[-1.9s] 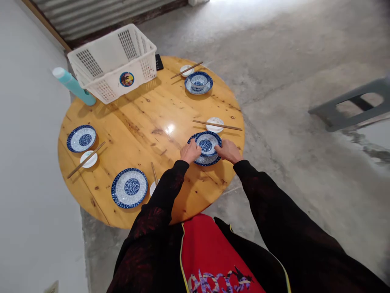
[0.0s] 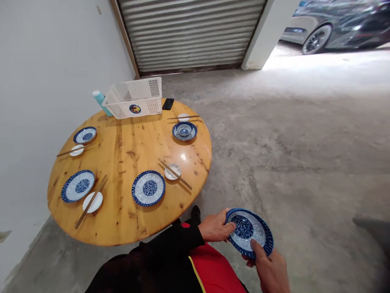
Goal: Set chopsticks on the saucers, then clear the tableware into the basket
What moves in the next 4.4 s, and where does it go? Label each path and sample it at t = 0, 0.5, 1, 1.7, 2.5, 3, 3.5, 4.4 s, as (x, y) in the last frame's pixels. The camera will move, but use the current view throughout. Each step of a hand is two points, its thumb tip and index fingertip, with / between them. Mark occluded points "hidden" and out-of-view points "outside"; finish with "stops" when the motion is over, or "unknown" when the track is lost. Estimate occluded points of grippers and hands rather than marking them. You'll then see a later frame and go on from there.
stack of blue-and-white bowls: (248, 233) (239, 171) (225, 132) (192, 122) (186, 131) (185, 133) (190, 129) (236, 98)
left hand: (236, 228)/(236, 220) (230, 170)/(226, 168) (218, 135)/(216, 139) (188, 127)/(186, 130) (185, 135)/(178, 139) unknown

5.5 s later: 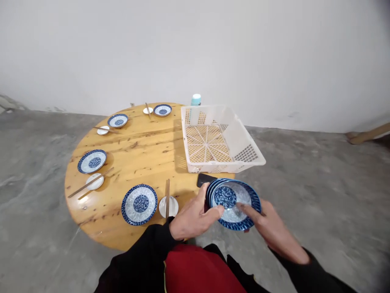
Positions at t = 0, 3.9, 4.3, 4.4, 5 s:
stack of blue-and-white bowls: (233, 203) (199, 124) stops
left hand: (222, 207)/(215, 185) outside (94, 247)/(101, 245) (102, 237)/(109, 235) (60, 228)/(71, 227)

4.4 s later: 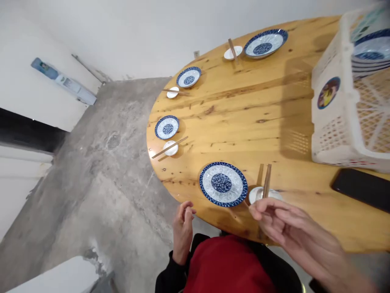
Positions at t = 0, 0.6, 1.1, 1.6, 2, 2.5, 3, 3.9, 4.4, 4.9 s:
blue-and-white plate: (266, 44) (266, 44) (266, 44) (266, 44) (266, 44) (266, 44) (266, 44) (266, 44) (275, 36) (285, 20)
left hand: (189, 206)/(193, 204) (152, 182)/(158, 183) (129, 168)/(136, 169) (133, 138)/(138, 141) (139, 131)/(143, 134) (130, 104)/(134, 108) (143, 87)/(147, 92) (220, 14)/(219, 19) (269, 26)/(262, 26) (273, 18)/(272, 13)
right hand: (274, 208)/(261, 212) (204, 205)/(204, 206) (142, 176)/(146, 178) (134, 146)/(136, 151) (133, 133)/(137, 139) (122, 107)/(125, 112) (125, 93)/(125, 92) (177, 68)/(178, 75) (182, 71)/(182, 78) (183, 75)/(182, 76)

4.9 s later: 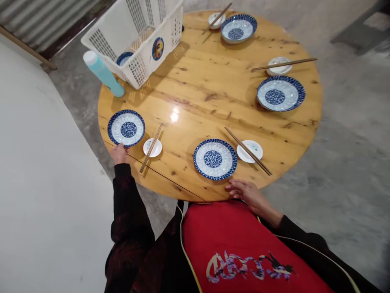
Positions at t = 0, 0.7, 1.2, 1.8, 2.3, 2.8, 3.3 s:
blue-and-white plate: (126, 129) (215, 159) (213, 160) (209, 156) (211, 163) (274, 170) (361, 154)
left hand: (126, 139)/(123, 143) (200, 167)/(197, 173) (197, 165)/(197, 173) (195, 159)/(191, 168) (194, 160)/(192, 167) (259, 174)/(255, 186) (348, 156)/(351, 169)
right hand: (229, 181)/(229, 182) (243, 161)/(239, 166) (234, 164)/(236, 171) (230, 161)/(233, 166) (232, 170)/(233, 175) (322, 178)/(325, 186) outside

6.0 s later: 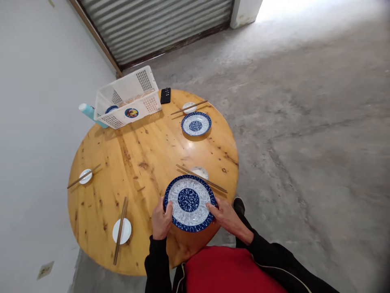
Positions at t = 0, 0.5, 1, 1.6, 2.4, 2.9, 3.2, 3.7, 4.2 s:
blue-and-white plate: (190, 203) (284, 168) (267, 131) (207, 121) (199, 128) (200, 131) (199, 129) (209, 99) (210, 57)
left hand: (170, 201)/(171, 203) (249, 174)/(251, 178) (241, 144)/(242, 146) (197, 134)/(197, 136) (192, 137)/(189, 141) (193, 140)/(188, 144) (191, 135)/(186, 139) (202, 104)/(200, 110) (206, 61)/(203, 69)
right hand: (207, 203)/(210, 208) (312, 164)/(319, 172) (284, 125)/(291, 131) (216, 113)/(221, 114) (207, 120)/(203, 121) (204, 121)/(204, 124) (202, 121)/(204, 125) (210, 86)/(206, 96) (208, 50)/(205, 62)

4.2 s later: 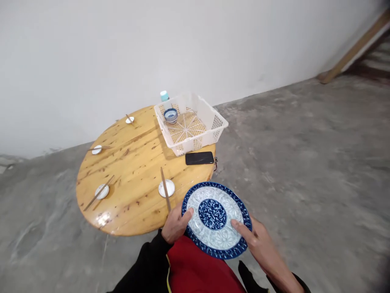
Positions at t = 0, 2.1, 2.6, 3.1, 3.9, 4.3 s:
blue-and-white plate: (216, 219) hidden (190, 139) (190, 139) hidden hidden
pair of wooden chopsticks: (166, 190) (166, 190) (166, 190) (169, 188) (140, 213) (127, 214)

